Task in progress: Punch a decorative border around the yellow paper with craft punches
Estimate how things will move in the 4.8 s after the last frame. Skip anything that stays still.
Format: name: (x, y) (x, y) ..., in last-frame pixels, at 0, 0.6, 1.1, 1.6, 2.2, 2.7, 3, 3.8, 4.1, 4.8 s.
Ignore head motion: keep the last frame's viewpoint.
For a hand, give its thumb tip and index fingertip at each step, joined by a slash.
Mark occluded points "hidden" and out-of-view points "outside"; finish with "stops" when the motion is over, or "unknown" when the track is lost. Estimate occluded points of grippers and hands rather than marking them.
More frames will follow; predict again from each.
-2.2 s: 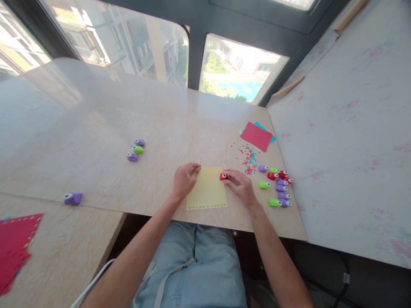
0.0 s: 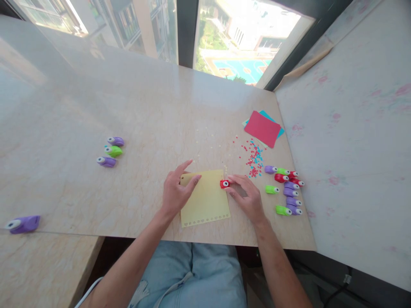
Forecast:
left hand: (198, 176)/(191, 161) (197, 176)/(196, 168) (196, 176)/(197, 169) (196, 176)/(197, 171) (196, 176)/(198, 173) (196, 176)/(197, 172) (195, 176)/(197, 172) (195, 177)/(198, 174) (195, 177)/(198, 176) (195, 176)/(196, 169)
right hand: (229, 188)/(228, 179) (232, 182)/(236, 192) (228, 179)/(233, 193) (224, 181)/(233, 195) (224, 182)/(236, 197) (228, 179)/(239, 198) (229, 186)/(230, 177) (228, 192)/(228, 182) (227, 193)/(227, 183) (225, 192)/(223, 182)

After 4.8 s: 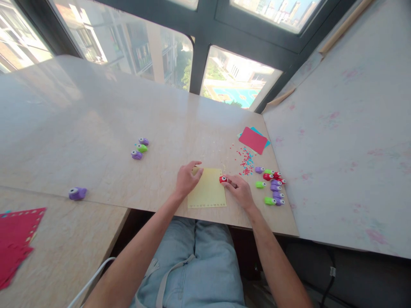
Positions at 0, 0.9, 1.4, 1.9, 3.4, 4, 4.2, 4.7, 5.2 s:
red craft punch: (223, 179) (224, 177) (223, 177) (226, 179) (232, 178) (244, 181) (240, 181) (234, 180) (236, 179)
left hand: (201, 169)/(202, 164) (201, 169)/(202, 165) (201, 169)/(202, 166) (201, 169)/(203, 166) (200, 169)/(203, 167) (202, 170)/(203, 166) (206, 174)/(208, 173) (233, 181)/(233, 179) (233, 180)/(234, 180)
right hand: (224, 182)/(222, 176) (225, 179)/(222, 174) (225, 180)/(222, 175) (228, 180)/(224, 177) (233, 181)/(232, 177) (249, 180)/(242, 180) (245, 180)/(239, 180) (238, 179)/(235, 178) (238, 180)/(238, 177)

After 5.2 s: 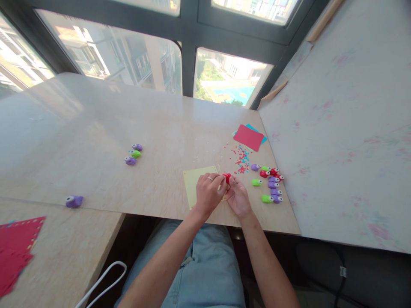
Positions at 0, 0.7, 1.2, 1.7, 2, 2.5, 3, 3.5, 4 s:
red craft punch: (227, 178) (227, 178) (226, 179) (225, 179) (226, 181) (215, 177) (139, 168) (126, 168) (126, 168)
left hand: (225, 180)/(226, 180) (223, 181)/(223, 182) (202, 178)/(203, 180) (171, 190)/(168, 193) (161, 191)/(158, 195) (147, 188)/(146, 190) (161, 196)/(167, 193) (161, 196)/(167, 193) (175, 184)/(178, 182)
right hand: (230, 179)/(230, 177) (230, 179)/(229, 177) (230, 178)/(229, 177) (230, 179)/(228, 178) (229, 179)/(228, 178) (216, 177)/(217, 174) (133, 173)/(133, 170) (140, 173)/(136, 167) (218, 178)/(218, 176)

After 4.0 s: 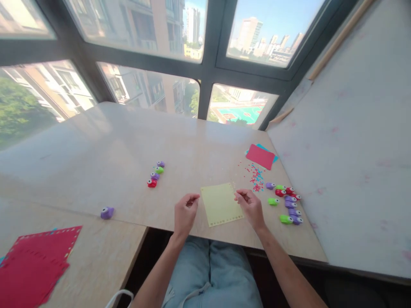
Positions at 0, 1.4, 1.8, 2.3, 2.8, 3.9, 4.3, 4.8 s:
yellow paper sheet: (222, 204) (225, 207) (224, 208) (225, 211) (225, 213) (224, 215) (225, 213) (224, 211)
green craft punch: (273, 201) (273, 201) (273, 201) (273, 201) (257, 201) (246, 200) (242, 201) (242, 201)
left hand: (197, 199)/(199, 197) (223, 194)/(222, 186) (223, 195)/(223, 188) (223, 196)/(224, 189) (223, 197)/(226, 190) (225, 193)/(225, 192) stops
right hand: (237, 194)/(236, 193) (256, 209)/(254, 208) (264, 211)/(263, 210) (267, 204)/(278, 195) (258, 203)/(257, 198) (248, 204)/(244, 196) (245, 204)/(242, 198) (245, 205)/(242, 198)

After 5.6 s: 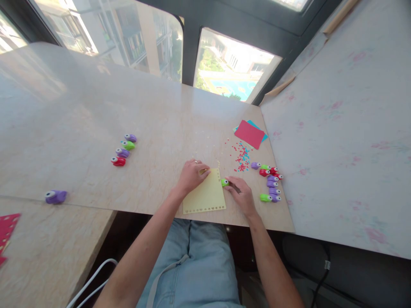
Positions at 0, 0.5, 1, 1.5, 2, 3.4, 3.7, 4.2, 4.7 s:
right hand: (227, 185)/(225, 179) (228, 186)/(227, 179) (228, 185)/(226, 179) (228, 186)/(225, 179) (226, 187)/(223, 180) (226, 186)/(224, 178) (227, 186)/(225, 178) (226, 185)/(224, 178) (235, 181)/(234, 182)

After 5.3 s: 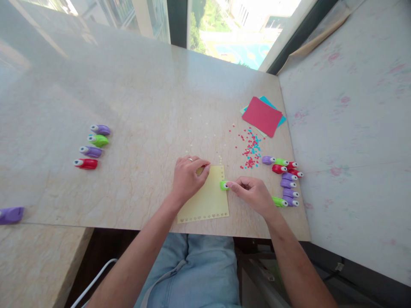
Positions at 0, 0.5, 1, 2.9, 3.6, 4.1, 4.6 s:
yellow paper sheet: (203, 194) (203, 194) (204, 196) (195, 210) stops
green craft punch: (224, 185) (224, 185) (224, 185) (120, 180) (80, 184) (68, 182) (68, 182)
right hand: (228, 183)/(237, 195) (227, 182)/(237, 197) (226, 182)/(238, 199) (116, 186)/(119, 179) (93, 185)/(92, 187) (100, 185)/(101, 189) (193, 192)/(189, 187)

